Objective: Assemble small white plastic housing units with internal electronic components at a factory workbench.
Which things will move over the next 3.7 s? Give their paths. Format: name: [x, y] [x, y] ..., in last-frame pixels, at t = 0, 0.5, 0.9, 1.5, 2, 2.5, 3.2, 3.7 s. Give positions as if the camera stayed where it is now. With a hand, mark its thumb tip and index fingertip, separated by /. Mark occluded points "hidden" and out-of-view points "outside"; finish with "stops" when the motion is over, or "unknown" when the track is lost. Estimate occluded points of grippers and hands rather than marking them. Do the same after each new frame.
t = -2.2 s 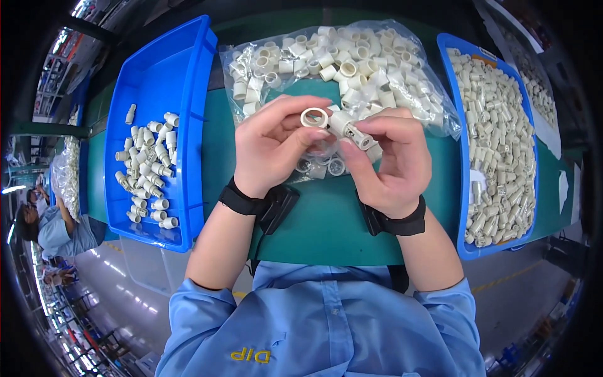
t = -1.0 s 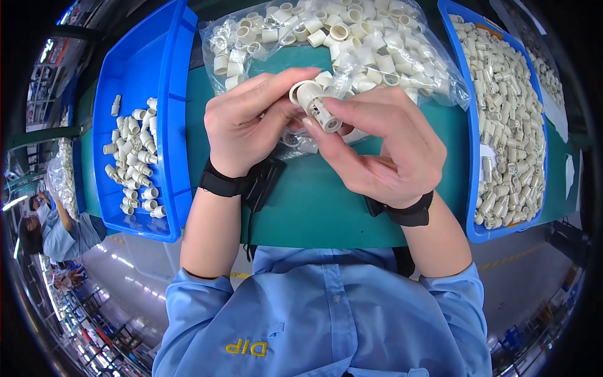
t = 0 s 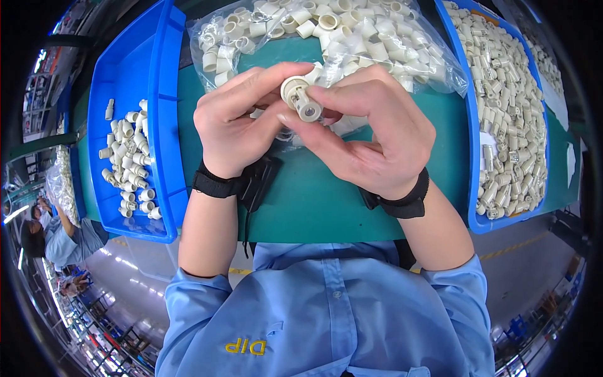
white plastic sleeve: [294, 90] [292, 97] [298, 105] [305, 98] [306, 100] [301, 98] [91, 219] hidden
white socket insert with metal contacts: [304, 103] [297, 116] [302, 128] [308, 102] [308, 103] [305, 102] [108, 192] hidden
left hand: [283, 99]/[305, 65] [281, 100]/[305, 67] [284, 105]/[312, 78] [301, 106]/[315, 76] [303, 109]/[315, 80] [298, 109]/[305, 77] [125, 174]/[105, 144] [226, 121]/[227, 102]
right hand: [304, 114]/[312, 88] [316, 147]/[325, 113] [307, 149]/[325, 105] [306, 105]/[297, 108] [310, 93]/[303, 116] [305, 102]/[289, 110] [366, 231]/[391, 150] [491, 148]/[498, 145]

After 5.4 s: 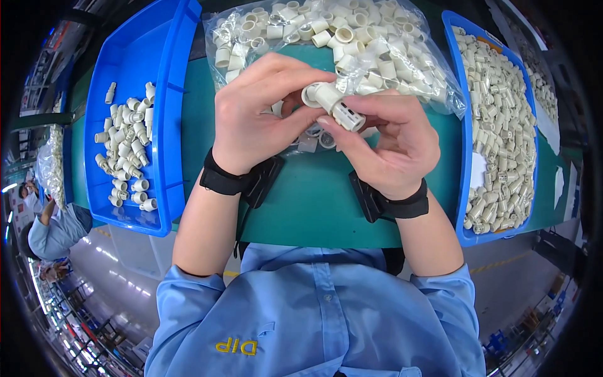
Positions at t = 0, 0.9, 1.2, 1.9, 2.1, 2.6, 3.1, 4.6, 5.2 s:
white plastic sleeve: [312, 95] [310, 83] [314, 85] [312, 82] [314, 84] [320, 88] [318, 87] [317, 94] [325, 108]
white socket insert with metal contacts: [340, 109] [326, 98] [326, 98] [327, 101] [327, 101] [331, 104] [330, 104] [320, 104] [327, 121]
left hand: [310, 105]/[333, 77] [296, 88]/[325, 60] [299, 89]/[329, 64] [298, 90]/[332, 60] [296, 90]/[336, 62] [302, 97]/[340, 72] [301, 94]/[336, 68] [307, 100]/[329, 74] [301, 105]/[346, 89]
right hand: [327, 128]/[343, 99] [328, 112]/[333, 90] [327, 109]/[327, 87] [329, 112]/[335, 95] [328, 111]/[332, 95] [329, 112]/[337, 98] [327, 110]/[337, 91] [336, 101]/[330, 82] [310, 142]/[320, 107]

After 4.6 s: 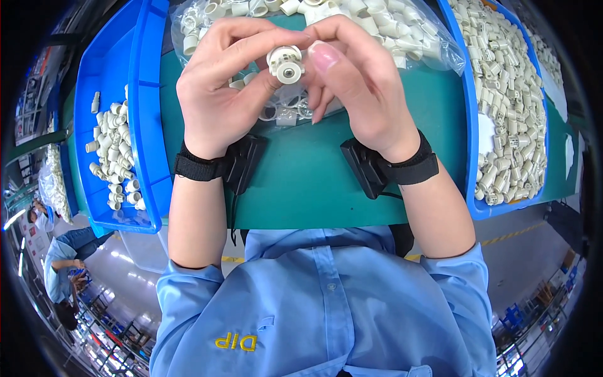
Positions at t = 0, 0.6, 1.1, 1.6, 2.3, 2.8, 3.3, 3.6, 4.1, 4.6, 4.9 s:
white plastic sleeve: [284, 59] [292, 73] [298, 75] [76, 140] hidden hidden hidden hidden hidden hidden hidden
white socket insert with metal contacts: [288, 70] [297, 86] [302, 86] [85, 151] hidden hidden hidden hidden hidden hidden hidden
white plastic sleeve: hidden hidden hidden hidden hidden hidden hidden [256, 45] [282, 38] [284, 39] [282, 45]
white socket insert with metal contacts: hidden hidden hidden hidden hidden hidden [430, 87] [319, 30] [335, 50] [311, 60] [310, 59]
left hand: [277, 69]/[293, 35] [270, 75]/[311, 46] [276, 79]/[314, 52] [93, 153]/[77, 140] [269, 42]/[280, 26] [273, 73]/[272, 70] [262, 92]/[254, 86] [258, 50]/[253, 44] [294, 54]/[281, 18] [276, 50]/[291, 18] [285, 57]/[296, 25]
right hand: [302, 61]/[297, 44] [274, 111]/[288, 72] [285, 112]/[286, 68] [525, 154]/[527, 83] [478, 143]/[477, 123] [484, 162]/[483, 145] [426, 89]/[433, 48] [309, 42]/[300, 21] [314, 68]/[326, 31] [297, 81]/[301, 46] [299, 86]/[316, 50]

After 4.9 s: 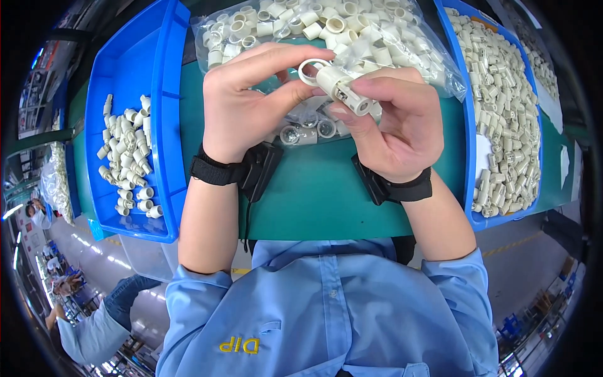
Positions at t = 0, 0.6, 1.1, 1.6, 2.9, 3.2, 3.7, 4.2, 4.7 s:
white plastic sleeve: [313, 72] [316, 75] [331, 76] [334, 80] [334, 86] [341, 90] [344, 95] [330, 75] [257, 22]
white socket insert with metal contacts: [343, 90] [333, 95] [351, 94] [355, 93] [333, 107] [343, 108] [346, 109] [327, 57] [280, 67]
left hand: [312, 82]/[328, 55] [305, 76]/[331, 53] [317, 82]/[343, 58] [319, 85]/[340, 60] [326, 95]/[327, 62] [328, 99]/[337, 68] [330, 103]/[343, 73] [322, 98]/[311, 51] [285, 86]/[225, 1]
right hand: [329, 113]/[352, 85] [328, 117]/[341, 94] [331, 110]/[358, 89] [336, 107]/[370, 89] [323, 146]/[317, 74] [321, 141]/[315, 67] [325, 132]/[315, 76] [406, 88]/[316, 86] [377, 59]/[347, 75]

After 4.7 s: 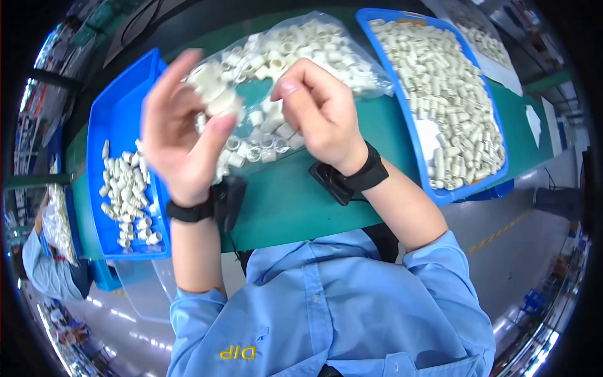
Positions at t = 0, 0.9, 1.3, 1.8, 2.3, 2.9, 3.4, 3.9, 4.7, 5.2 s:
white plastic sleeve: hidden hidden hidden hidden hidden hidden [232, 102] [252, 106] [251, 111] [253, 112]
white socket insert with metal contacts: hidden hidden hidden hidden [399, 172] [254, 86] [275, 76] [288, 87] [263, 119] [263, 119]
left hand: [229, 117]/[186, 69] [111, 209]/[92, 192] [172, 243]/[170, 224] [231, 212]/[234, 204] [230, 209]/[229, 199] [230, 112]/[231, 102] [247, 113]/[237, 106] [262, 109]/[247, 96] [255, 116]/[248, 98] [252, 116]/[249, 96]
right hand: [287, 84]/[275, 101] [434, 146]/[434, 135] [434, 151]/[430, 141] [425, 149]/[420, 136] [408, 174]/[406, 160] [254, 92]/[255, 75] [267, 84]/[263, 70] [282, 97]/[278, 77] [267, 133]/[261, 109] [267, 128]/[263, 109]

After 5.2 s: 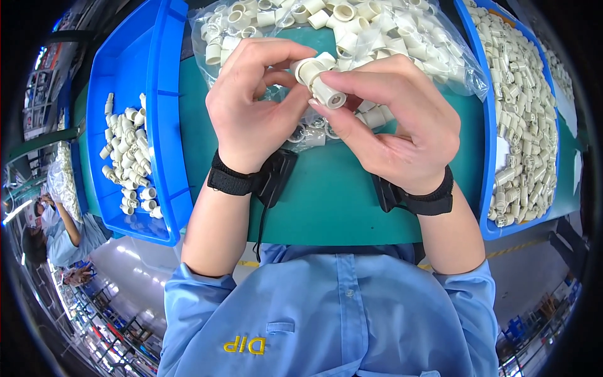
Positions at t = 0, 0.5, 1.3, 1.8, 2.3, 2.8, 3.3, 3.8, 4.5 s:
white plastic sleeve: [307, 72] [317, 76] [316, 77] [308, 80] [302, 77] [304, 77] [305, 76] [310, 76] [313, 88]
white socket insert with metal contacts: [325, 90] [332, 87] [333, 81] [343, 74] [339, 68] [340, 65] [340, 63] [332, 82] [321, 111]
left hand: [303, 77]/[305, 48] [311, 81]/[326, 51] [316, 87]/[327, 51] [318, 88]/[327, 55] [308, 87]/[316, 48] [307, 86]/[321, 47] [307, 85]/[320, 47] [308, 85]/[315, 47] [314, 94]/[312, 62]
right hand: [327, 102]/[331, 76] [330, 99]/[333, 72] [329, 96]/[330, 64] [338, 98]/[337, 53] [341, 92]/[346, 49] [343, 86]/[344, 43] [339, 86]/[340, 42] [338, 99]/[333, 61] [327, 133]/[331, 100]

